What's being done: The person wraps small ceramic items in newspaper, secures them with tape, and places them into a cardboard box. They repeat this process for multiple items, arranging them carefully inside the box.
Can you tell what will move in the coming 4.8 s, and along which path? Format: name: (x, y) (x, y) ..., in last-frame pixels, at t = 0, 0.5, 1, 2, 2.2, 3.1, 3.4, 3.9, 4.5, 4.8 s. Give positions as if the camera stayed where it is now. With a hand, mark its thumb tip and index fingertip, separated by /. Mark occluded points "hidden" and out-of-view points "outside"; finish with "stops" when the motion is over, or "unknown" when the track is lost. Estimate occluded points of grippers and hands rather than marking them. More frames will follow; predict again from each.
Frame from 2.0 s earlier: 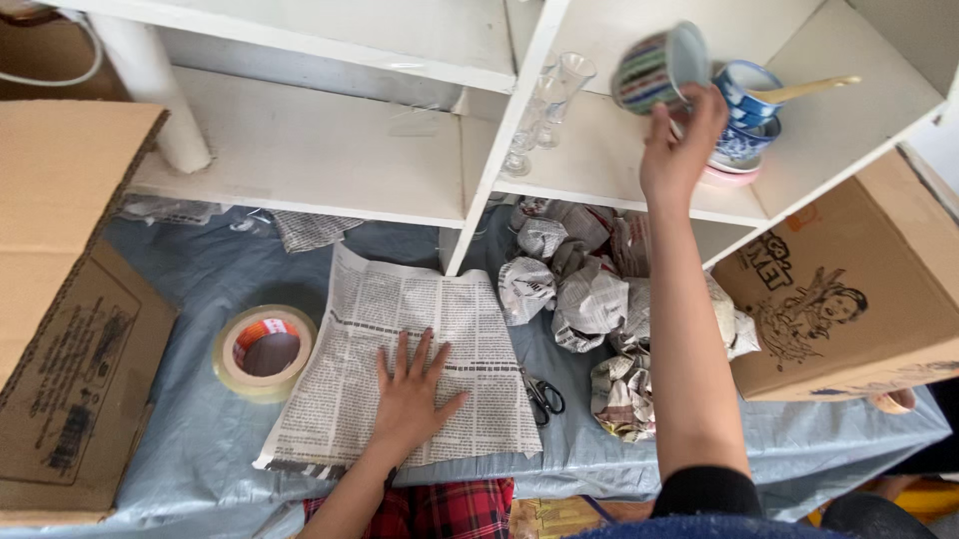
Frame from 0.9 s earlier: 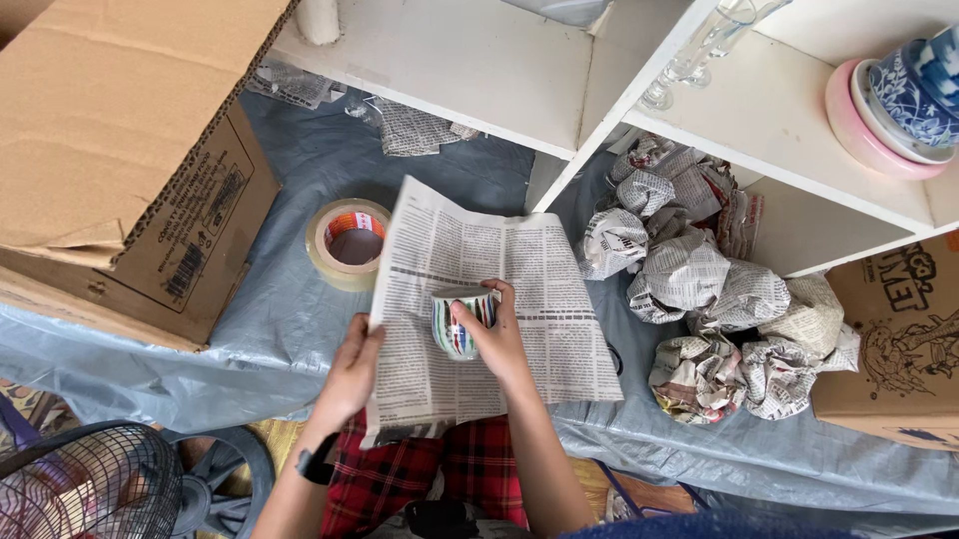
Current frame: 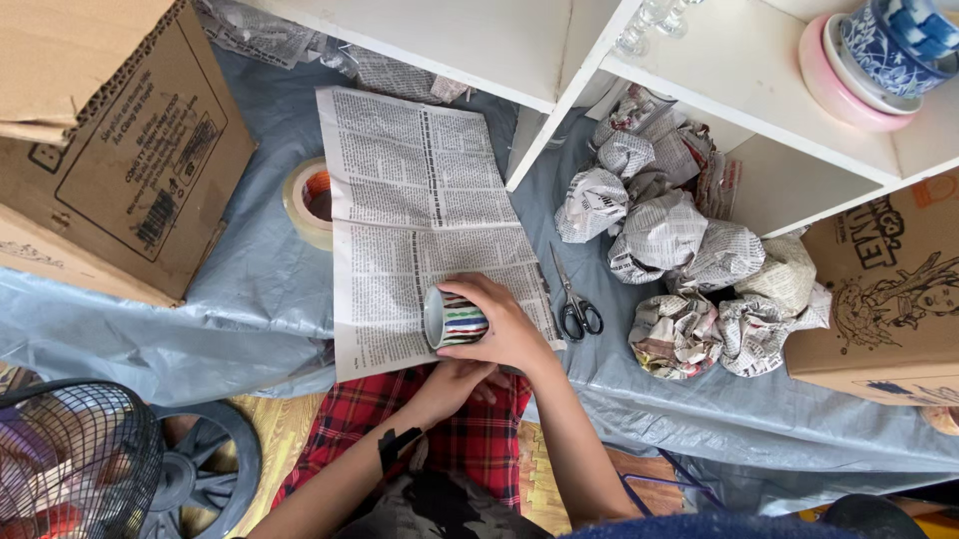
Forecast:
newspaper sheet: (420, 225) (424, 224) (423, 233) (426, 240) (429, 241) (446, 274) (448, 269) (460, 282) (459, 281) (454, 264)
left hand: (494, 365)/(502, 365) (443, 356)/(462, 303) (453, 361)/(452, 289) (438, 334)/(449, 281) (445, 338)/(439, 262) (438, 356)/(447, 290) (436, 342)/(435, 286) (443, 341)/(445, 276) (433, 321)/(442, 266) (442, 303)/(461, 237)
right hand: (438, 355)/(438, 287) (448, 378)/(458, 286) (467, 366)/(454, 296) (467, 299)/(461, 247) (444, 357)/(446, 276) (458, 354)/(457, 301) (456, 348)/(452, 253) (466, 354)/(473, 289) (452, 329)/(470, 256) (465, 308)/(474, 257)

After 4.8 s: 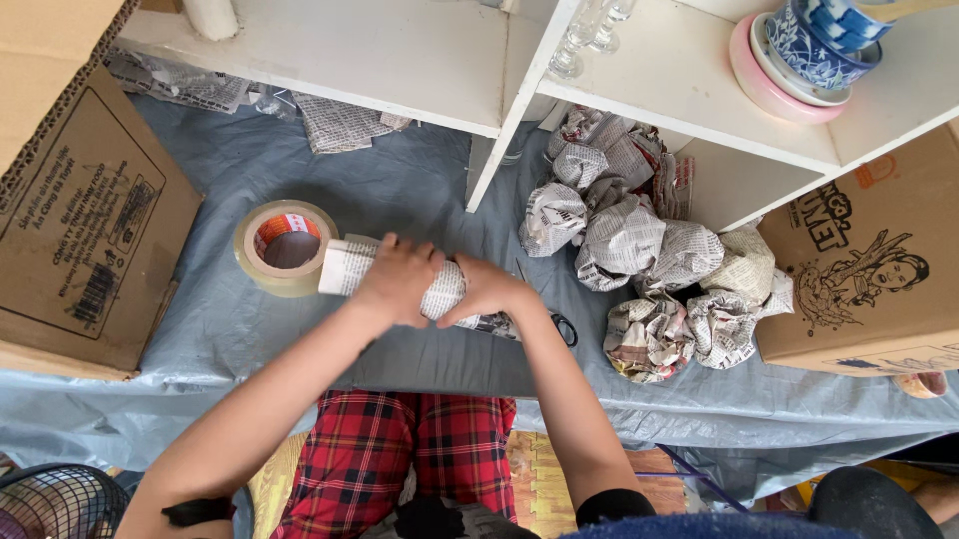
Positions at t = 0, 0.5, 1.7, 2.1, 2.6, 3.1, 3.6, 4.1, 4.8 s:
newspaper sheet: (427, 287) (431, 272) (464, 295) (469, 286) (455, 291) (447, 304) (440, 315) stops
clear tape strip: hidden hidden hidden hidden hidden (268, 104) (313, 76) (449, 296) (451, 309)
left hand: (421, 325)/(433, 257) (422, 308)/(426, 259) (475, 327)/(460, 272) (469, 314)/(449, 265) (294, 83)/(307, 92) (267, 100)/(262, 107) (292, 82)/(281, 92) (457, 317)/(454, 287) (444, 333)/(462, 289)
right hand: (444, 328)/(449, 275) (451, 316)/(450, 264) (479, 327)/(466, 266) (481, 304)/(482, 263) (465, 315)/(473, 273) (456, 330)/(464, 289) (445, 346)/(454, 303) (441, 354)/(454, 324) (433, 357)/(453, 317)

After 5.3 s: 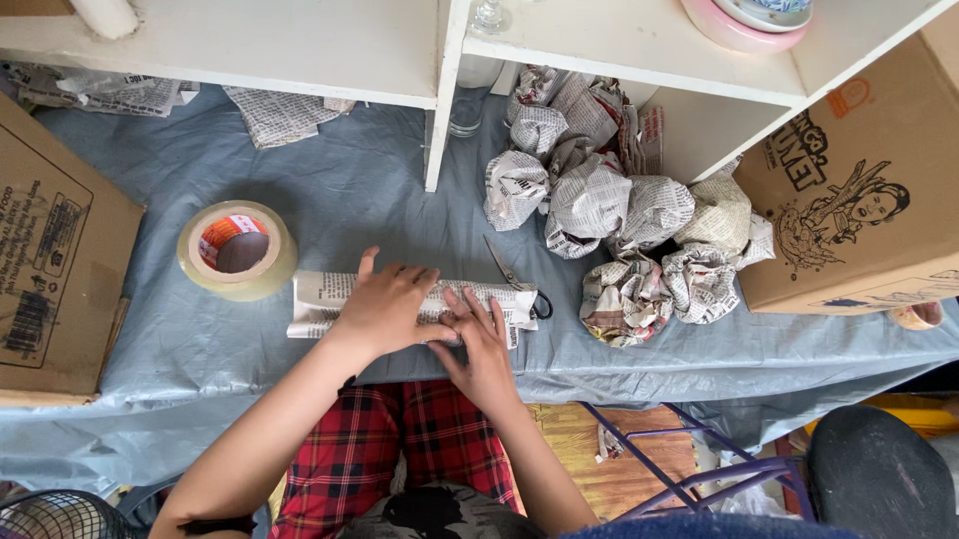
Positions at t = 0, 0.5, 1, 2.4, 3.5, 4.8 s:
newspaper sheet: (414, 308) (420, 310) (411, 322) (443, 279) (384, 261) (375, 263)
clear tape strip: hidden hidden hidden hidden outside (424, 316)
left hand: (448, 340)/(433, 271) (429, 349)/(429, 276) (428, 365)/(452, 300) (489, 348)/(405, 268) (420, 307)/(363, 264) (398, 323)/(345, 266)
right hand: (432, 344)/(450, 329) (461, 388)/(453, 340) (467, 317)/(469, 299) (443, 343)/(482, 284) outside (416, 298)/(424, 319)

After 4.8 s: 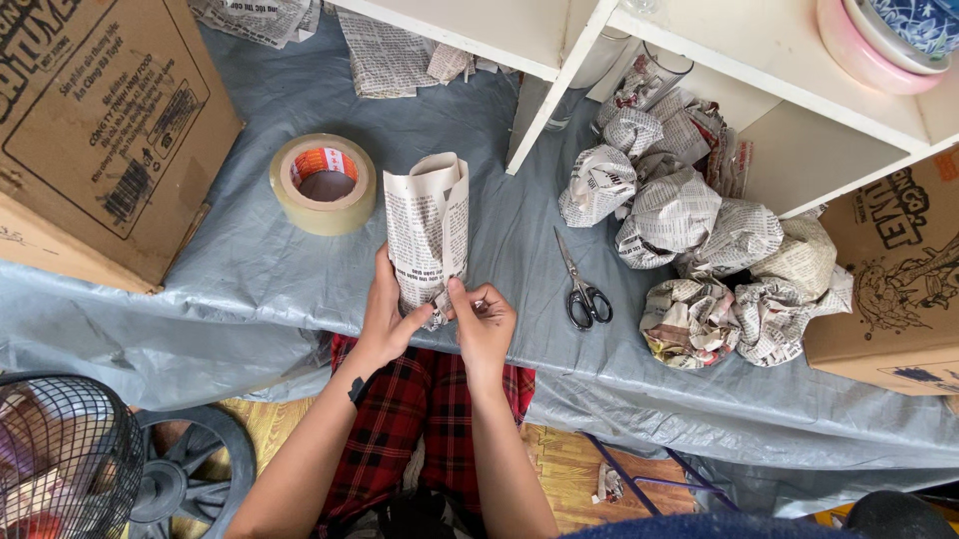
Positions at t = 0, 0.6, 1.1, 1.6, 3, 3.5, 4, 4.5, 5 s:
newspaper sheet: (429, 240) (442, 247) (427, 251) (437, 252) (448, 208) (470, 224) (464, 261) (471, 267) (439, 271)
left hand: (438, 303)/(401, 233) (453, 294)/(406, 244) (437, 290)/(398, 242) (451, 303)/(405, 243) (476, 246)/(444, 196) (487, 279)/(455, 214) (474, 295)/(449, 236) (468, 291)/(466, 254) (455, 306)/(434, 268)
right hand: (459, 284)/(461, 307) (475, 315)/(466, 311) (452, 310)/(476, 286) (445, 320)/(469, 282) (455, 259)/(472, 234) (473, 269)/(495, 227) (456, 279)/(471, 249) (471, 264)/(476, 242) (452, 264)/(451, 234)

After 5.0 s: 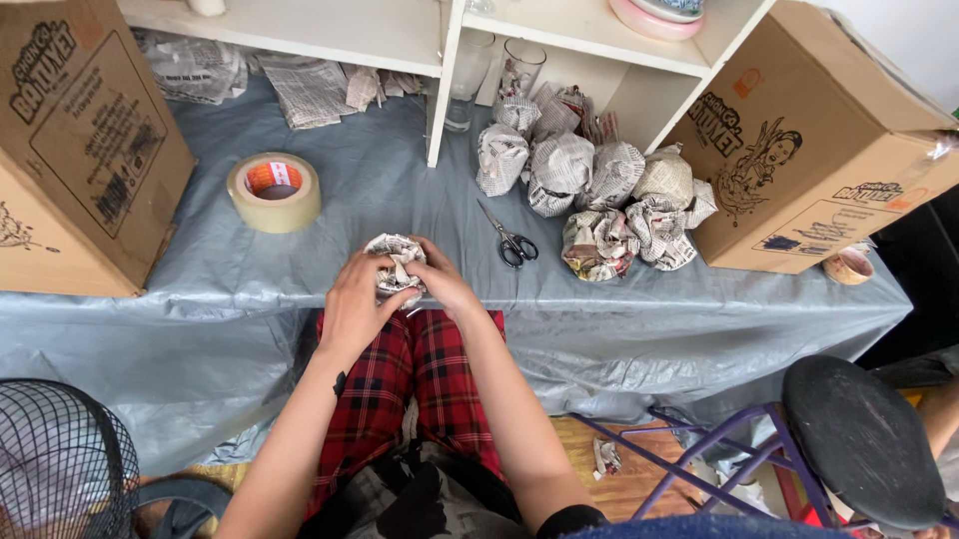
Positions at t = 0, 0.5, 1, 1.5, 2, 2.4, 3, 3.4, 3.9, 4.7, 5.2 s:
newspaper sheet: (394, 266) (397, 267) (427, 244) (427, 236) (516, 164) (547, 111) (474, 111) (463, 155) (464, 130) stops
left hand: (415, 291)/(388, 262) (416, 296)/(393, 281) (431, 271)/(403, 242) (444, 301)/(402, 247) (404, 280)/(391, 249) (412, 278)/(401, 254) (424, 274)/(414, 252) (425, 267)/(414, 247) (430, 272)/(419, 254) (481, 224)/(469, 188) (503, 234)/(499, 201)
right hand: (407, 266)/(401, 242) (412, 268)/(409, 242) (448, 274)/(455, 241) (449, 287)/(449, 266) (515, 231)/(569, 190) (538, 148)/(574, 116) (462, 160)/(481, 110) (458, 186)/(468, 140) (452, 275)/(461, 249) (457, 284)/(461, 273) (473, 290)/(473, 281)

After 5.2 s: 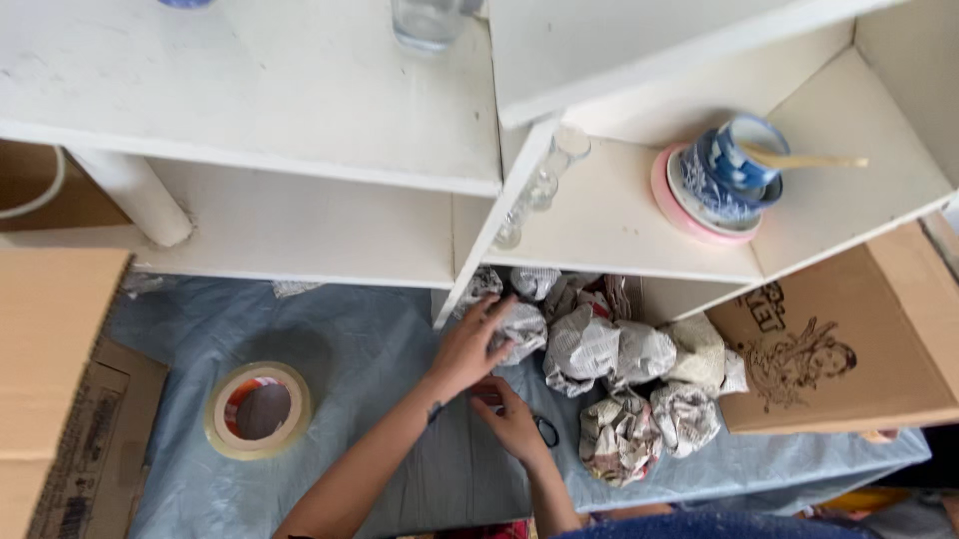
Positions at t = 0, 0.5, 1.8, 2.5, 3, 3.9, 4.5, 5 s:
newspaper-wrapped bundle: (517, 331) (487, 371) outside outside outside (198, 391) (28, 405) (28, 405)
left hand: (510, 344)/(506, 303) (479, 412)/(485, 347) outside/(116, 474) (149, 529)/outside (80, 453)/(57, 349) (224, 388)/(229, 355) outside/(165, 458) outside/(102, 503)
right hand: (476, 402)/(476, 388) (481, 449)/(505, 418) (113, 403)/(35, 242) (130, 485)/(56, 376) (179, 495)/(173, 431) (190, 465)/(181, 453) (153, 450)/(145, 442) (355, 376)/(348, 373)

